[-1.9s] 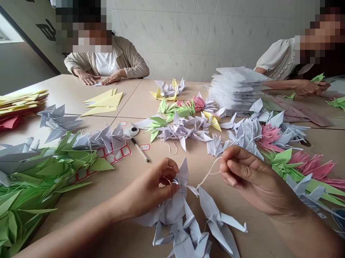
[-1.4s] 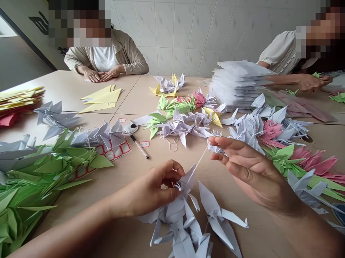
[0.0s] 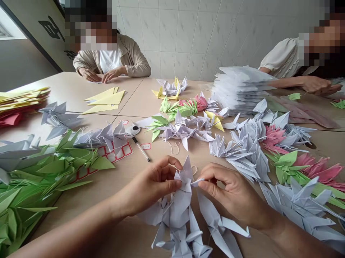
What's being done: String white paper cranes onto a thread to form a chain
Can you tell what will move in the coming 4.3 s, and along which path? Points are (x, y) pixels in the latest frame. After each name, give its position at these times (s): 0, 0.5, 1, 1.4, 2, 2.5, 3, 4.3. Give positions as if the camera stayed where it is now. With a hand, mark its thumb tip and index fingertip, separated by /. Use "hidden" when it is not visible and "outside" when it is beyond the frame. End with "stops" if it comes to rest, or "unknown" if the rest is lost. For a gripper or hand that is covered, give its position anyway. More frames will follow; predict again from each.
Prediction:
string of white paper cranes: (188, 217) (189, 216) (191, 218) (193, 217) (193, 217) (192, 216) (193, 220) (194, 220)
left hand: (187, 181)/(182, 173) (189, 181)/(182, 182) (191, 188)/(180, 187) (188, 185)/(184, 183) (182, 181)/(180, 173) (180, 170)/(178, 164) (189, 186)/(180, 199) (184, 172)/(172, 191)
right hand: (197, 181)/(201, 190) (196, 180)/(200, 190) (194, 184)/(197, 185) (196, 181)/(198, 183) (196, 182)/(199, 185) (197, 180)/(200, 183) (194, 187)/(196, 187) (194, 180)/(191, 181)

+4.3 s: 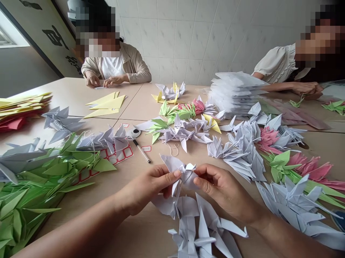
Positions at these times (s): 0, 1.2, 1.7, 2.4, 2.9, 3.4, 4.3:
string of white paper cranes: (193, 216) (199, 205) (199, 207) (196, 212) (191, 218) stops
left hand: (183, 171)/(173, 190) (181, 202)/(186, 185) (193, 212)/(193, 202) (186, 200)/(199, 195) (184, 179)/(181, 175) (175, 181)/(182, 176) (188, 183)/(184, 184)
right hand: (192, 179)/(190, 181) (207, 162)/(206, 167) (204, 169)/(199, 175) (207, 173)/(201, 181) (197, 177)/(200, 188) (197, 178)/(199, 185) (194, 186)/(196, 192)

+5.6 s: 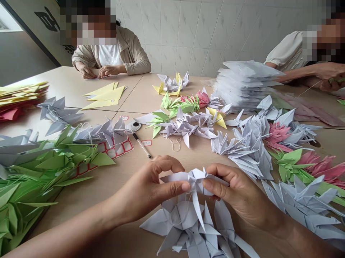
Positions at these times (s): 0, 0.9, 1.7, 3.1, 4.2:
string of white paper cranes: (193, 219) (193, 217) (191, 215) (199, 214) (200, 204)
left hand: (192, 184)/(183, 183) (191, 180)/(179, 185) (171, 150)/(169, 161) (183, 182)/(182, 184) (171, 171)/(174, 160)
right hand: (200, 179)/(202, 189) (201, 177)/(201, 189) (207, 165)/(214, 179) (194, 191)/(204, 200) (199, 176)/(208, 184)

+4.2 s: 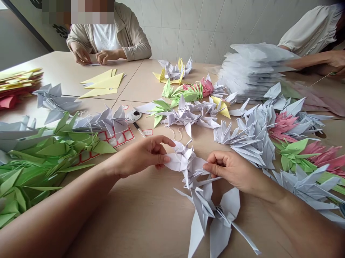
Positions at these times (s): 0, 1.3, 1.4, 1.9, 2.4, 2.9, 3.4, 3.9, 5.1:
string of white paper cranes: (201, 190) (197, 192) (195, 193) (194, 189) (193, 185) (193, 182) (193, 182) (194, 176) (200, 175)
left hand: (172, 159)/(175, 149) (187, 185)/(180, 190) (186, 185)/(182, 185) (180, 184)/(182, 173) (180, 174)/(176, 168) (174, 165)/(168, 161) (174, 156)/(167, 155) (171, 153)/(165, 154) (183, 175)/(187, 174)
right hand: (200, 164)/(209, 172) (206, 197)/(204, 206) (208, 208)/(209, 218) (206, 192)/(206, 201) (204, 165)/(205, 171) (206, 164)/(211, 172) (204, 178)/(200, 178) (214, 177)/(209, 189) (213, 173)/(202, 175)

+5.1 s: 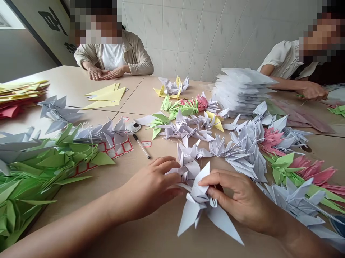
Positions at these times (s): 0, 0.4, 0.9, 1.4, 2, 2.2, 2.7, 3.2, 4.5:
string of white paper cranes: (197, 188) (194, 182) (195, 181) (194, 191) (188, 174) (187, 174) (187, 186) (190, 186) (191, 199)
left hand: (180, 188)/(184, 186) (183, 188)/(181, 197) (193, 205)/(191, 193) (186, 177)/(184, 180) (176, 160)/(170, 169) (177, 163)/(173, 167) (182, 180)/(181, 188) (188, 180)/(185, 190) (190, 209)/(194, 218)
right hand: (209, 185)/(198, 188) (214, 201)/(200, 162) (209, 185)/(200, 176) (208, 192)/(200, 186) (206, 172)/(207, 171) (205, 173)/(206, 180) (205, 186)/(208, 195) (199, 186)/(196, 192) (208, 191)/(201, 187)

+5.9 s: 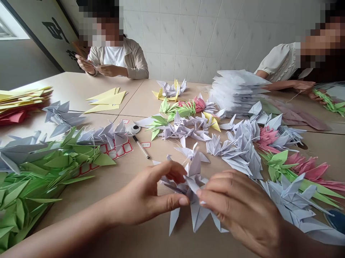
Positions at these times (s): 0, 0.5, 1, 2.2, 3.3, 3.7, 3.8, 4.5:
string of white paper cranes: (191, 190) (186, 195) (187, 198) (188, 200) (192, 193) (184, 204) (186, 199) (185, 199)
left hand: (189, 204)/(187, 183) (179, 190)/(184, 171) (186, 187)/(187, 185) (186, 189)/(185, 182) (175, 164)/(174, 161) (169, 176)/(185, 173) (173, 177)/(184, 173) (190, 194)/(190, 177)
right hand: (213, 201)/(199, 199) (207, 207)/(196, 192) (198, 189)/(194, 184) (198, 190)/(198, 184) (210, 188)/(198, 196) (203, 213)/(184, 223) (202, 210)/(184, 221) (196, 196)/(201, 185)

